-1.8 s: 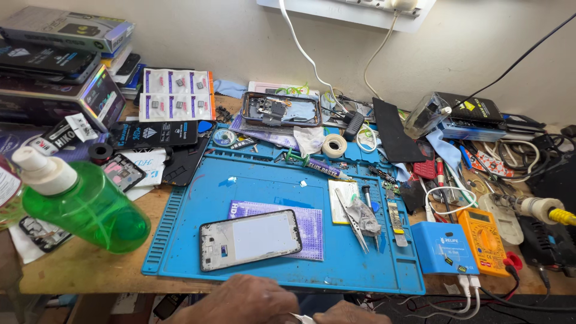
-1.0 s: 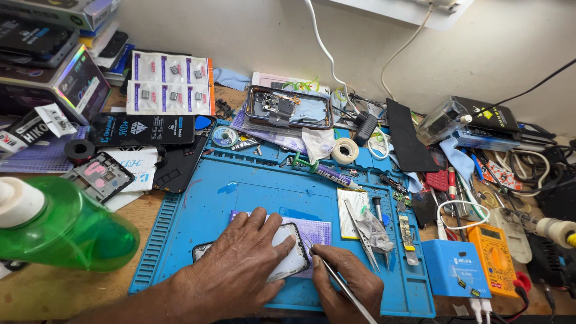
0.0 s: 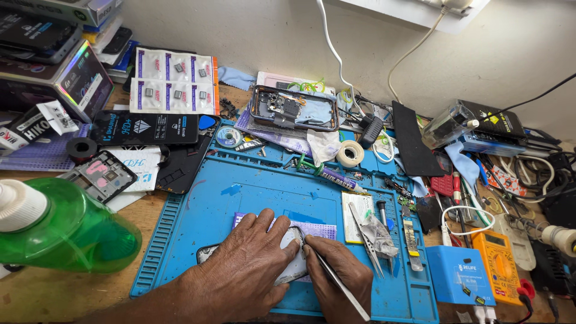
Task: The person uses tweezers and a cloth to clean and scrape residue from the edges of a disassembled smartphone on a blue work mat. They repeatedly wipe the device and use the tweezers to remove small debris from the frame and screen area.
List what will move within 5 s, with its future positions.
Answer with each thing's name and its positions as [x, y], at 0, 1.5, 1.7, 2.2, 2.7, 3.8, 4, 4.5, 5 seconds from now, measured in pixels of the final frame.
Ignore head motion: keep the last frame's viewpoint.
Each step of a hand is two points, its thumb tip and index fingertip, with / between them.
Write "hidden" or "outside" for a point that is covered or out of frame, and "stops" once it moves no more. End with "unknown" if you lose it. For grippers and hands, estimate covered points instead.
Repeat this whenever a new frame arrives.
long metal tweezers: [338, 283] [341, 272] [341, 270] [352, 289] [348, 290] [337, 288] [336, 290] [334, 291] [336, 281]
left hand: [280, 287]/[287, 246] [277, 290]/[270, 260] [279, 289]/[272, 258] [278, 288]/[279, 253] [279, 289]/[283, 251] stops
right hand: [308, 252]/[311, 237] [307, 246]/[308, 236] [310, 249]/[311, 237] [321, 257]/[321, 245] [317, 257]/[319, 245] [310, 250]/[313, 239] [309, 251]/[313, 238] stops

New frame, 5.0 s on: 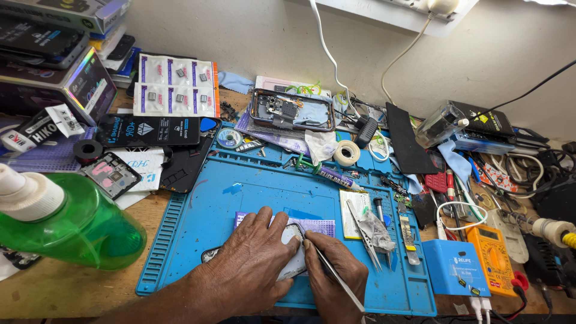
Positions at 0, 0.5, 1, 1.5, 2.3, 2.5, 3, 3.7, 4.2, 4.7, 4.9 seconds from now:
long metal tweezers: [337, 277] [322, 283] [335, 267] [339, 275] [321, 281] [318, 282] [285, 305] [323, 264] [273, 310] [289, 288] [310, 272]
left hand: [283, 285]/[286, 245] [284, 285]/[288, 244] [285, 285]/[290, 241] [281, 287]/[287, 243] [276, 297]/[277, 242] [251, 308]/[248, 239] [250, 306]/[239, 227] [250, 307]/[234, 231] [235, 305]/[209, 230] [234, 307]/[207, 231] [230, 309]/[208, 231]
right hand: [308, 247]/[310, 232] [303, 248]/[305, 232] [306, 240]/[308, 228] [307, 242]/[309, 231] [297, 249]/[298, 235] [291, 249]/[293, 234] [273, 253]/[271, 240] [288, 251]/[288, 240] [251, 263]/[251, 250] [257, 258]/[256, 248] [260, 252]/[260, 241]

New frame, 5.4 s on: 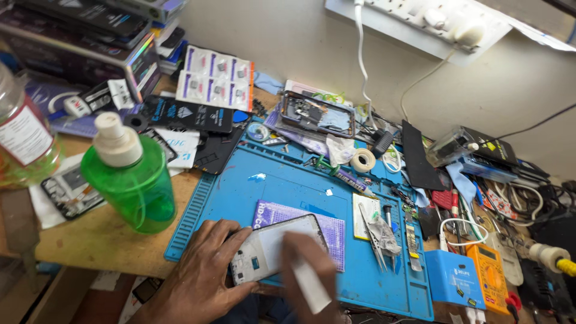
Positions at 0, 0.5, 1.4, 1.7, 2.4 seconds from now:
long metal tweezers: [307, 280] [350, 262] [362, 269] [363, 272] [368, 276]
left hand: [253, 288]/[247, 227] [248, 291]/[245, 228] [259, 293]/[256, 224] [295, 275]/[309, 230] [294, 274]/[306, 231]
right hand: [296, 240]/[297, 229] [308, 236]/[309, 226] [334, 241]/[334, 230] [335, 243]/[337, 232] [339, 245]/[340, 235]

